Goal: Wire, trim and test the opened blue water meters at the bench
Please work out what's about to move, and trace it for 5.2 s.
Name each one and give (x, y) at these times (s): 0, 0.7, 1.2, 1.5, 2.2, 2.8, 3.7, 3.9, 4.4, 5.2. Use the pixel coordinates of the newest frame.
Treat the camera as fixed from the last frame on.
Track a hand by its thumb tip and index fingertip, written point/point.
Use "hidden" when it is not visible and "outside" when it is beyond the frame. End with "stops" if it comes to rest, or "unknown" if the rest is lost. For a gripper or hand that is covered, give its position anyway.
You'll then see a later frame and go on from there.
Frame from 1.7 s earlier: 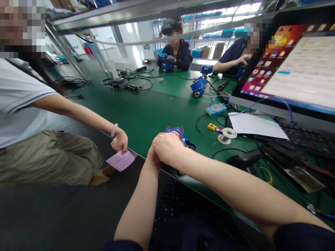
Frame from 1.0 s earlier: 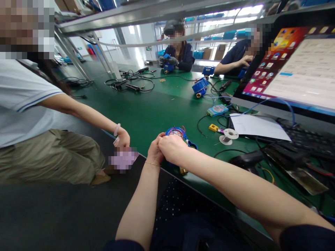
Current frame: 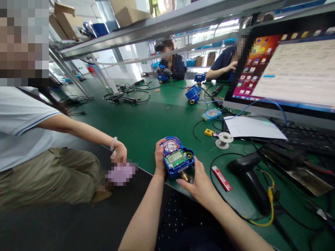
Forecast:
test cable with yellow wires: (270, 197) (292, 195) (304, 232) (234, 215) (200, 175) (201, 178) (203, 182) (200, 183) (201, 181) (223, 196)
left hand: (162, 146)/(165, 141) (175, 174)/(160, 159) (214, 204)/(226, 203) (199, 193)/(208, 191) (187, 167)/(189, 165) (188, 167)/(189, 166) (186, 167)/(186, 167) (184, 166)/(183, 165) (187, 165)/(183, 165) (205, 194)/(209, 197)
right hand: (180, 178)/(192, 155) (277, 184)/(283, 191) (257, 213)/(262, 231) (213, 228)/(206, 217) (224, 204)/(221, 203) (223, 203)/(221, 202) (223, 202)/(222, 203) (223, 202)/(221, 203) (224, 200)/(221, 200) (218, 181)/(217, 184)

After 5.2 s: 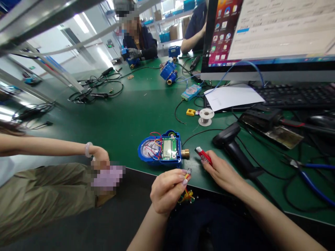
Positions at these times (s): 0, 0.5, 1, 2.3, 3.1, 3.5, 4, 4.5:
test cable with yellow wires: (187, 195) (189, 196) (189, 195) (165, 182) (164, 179) stops
red lighter: (204, 155) (200, 174) (198, 176) (201, 154) stops
left hand: (185, 181)/(188, 184) (187, 187)/(192, 187) (186, 184)/(192, 185) (162, 160)/(160, 161) (162, 156)/(161, 159) (163, 155)/(161, 156) (163, 155)/(160, 157) (162, 156)/(164, 158)
right hand: (202, 161)/(202, 163) (199, 158)/(198, 186) (194, 165)/(201, 190) (202, 158)/(202, 151) stops

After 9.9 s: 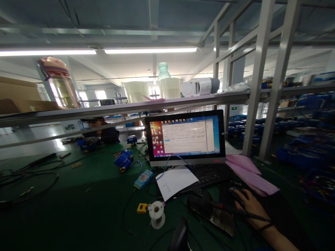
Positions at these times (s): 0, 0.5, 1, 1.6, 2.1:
black barcode scanner: (180, 237) (180, 237) (180, 237) outside outside
right hand: (237, 200)/(234, 191) (237, 200)/(234, 191) (274, 204)/(266, 189) outside outside

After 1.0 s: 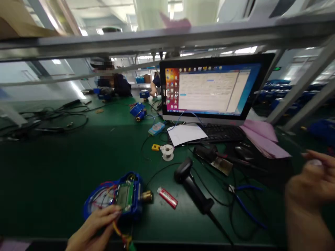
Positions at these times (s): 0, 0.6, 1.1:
black barcode scanner: (192, 184) (178, 181) (169, 194)
right hand: (292, 162)/(288, 150) (188, 197)/(180, 189) (176, 208)/(178, 205)

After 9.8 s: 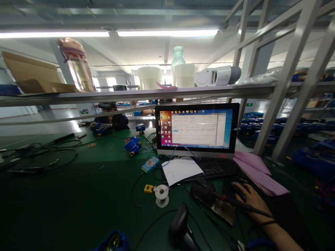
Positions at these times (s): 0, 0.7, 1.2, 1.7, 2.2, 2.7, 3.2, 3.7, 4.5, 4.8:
opened blue water meter: (114, 242) (114, 242) (114, 242) (114, 242) outside outside outside outside (129, 250) outside
blue-handled cutting pliers: (254, 245) (254, 245) (254, 245) (254, 245) (254, 245) outside outside outside (155, 222) (154, 223)

